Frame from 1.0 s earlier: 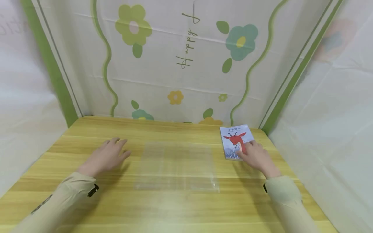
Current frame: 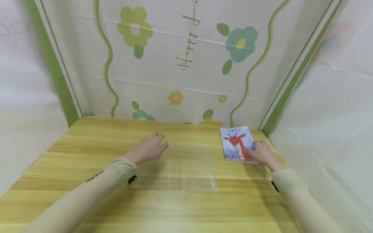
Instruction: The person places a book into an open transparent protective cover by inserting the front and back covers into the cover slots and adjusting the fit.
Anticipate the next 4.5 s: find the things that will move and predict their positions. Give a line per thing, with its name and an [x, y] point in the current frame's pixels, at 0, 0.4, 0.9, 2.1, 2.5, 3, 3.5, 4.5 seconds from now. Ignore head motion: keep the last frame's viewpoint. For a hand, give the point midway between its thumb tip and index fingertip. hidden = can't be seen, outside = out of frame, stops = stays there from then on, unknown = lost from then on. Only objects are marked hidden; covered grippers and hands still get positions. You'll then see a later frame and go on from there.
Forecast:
left hand: [166, 140] [186, 147] [211, 146] [224, 151] [225, 150] [226, 151] [227, 151] [227, 147]

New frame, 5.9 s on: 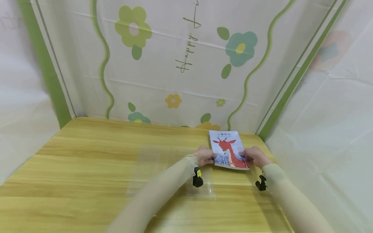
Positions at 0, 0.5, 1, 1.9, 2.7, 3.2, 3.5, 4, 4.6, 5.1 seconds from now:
paperback book with a red deer on the cover: [228, 150] [227, 149] [226, 147] [218, 150] [206, 156] [199, 159] [198, 158] [195, 162] [194, 167] [194, 168]
left hand: [218, 156] [217, 155] [214, 154] [204, 159] [190, 164] [182, 169] [180, 168] [177, 171] [177, 178] [176, 178]
right hand: [242, 157] [242, 155] [239, 154] [232, 155] [221, 160] [214, 161] [212, 160] [208, 165] [207, 170] [208, 171]

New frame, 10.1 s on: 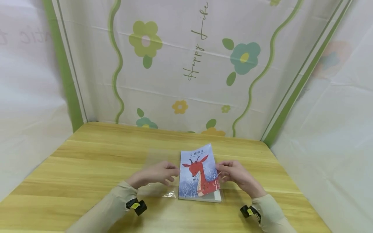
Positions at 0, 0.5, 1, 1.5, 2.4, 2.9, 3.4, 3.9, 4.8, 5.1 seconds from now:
paperback book with a red deer on the cover: [199, 174] [198, 175] [197, 175] [197, 175] [194, 174] [194, 174] [193, 174] [192, 174] stops
left hand: [179, 174] [163, 171] [157, 172] [158, 172] [158, 172] [156, 174] stops
right hand: [216, 170] [210, 166] [202, 160] [193, 161] [178, 167] [183, 166] [183, 165] [182, 160] [176, 164] [174, 164]

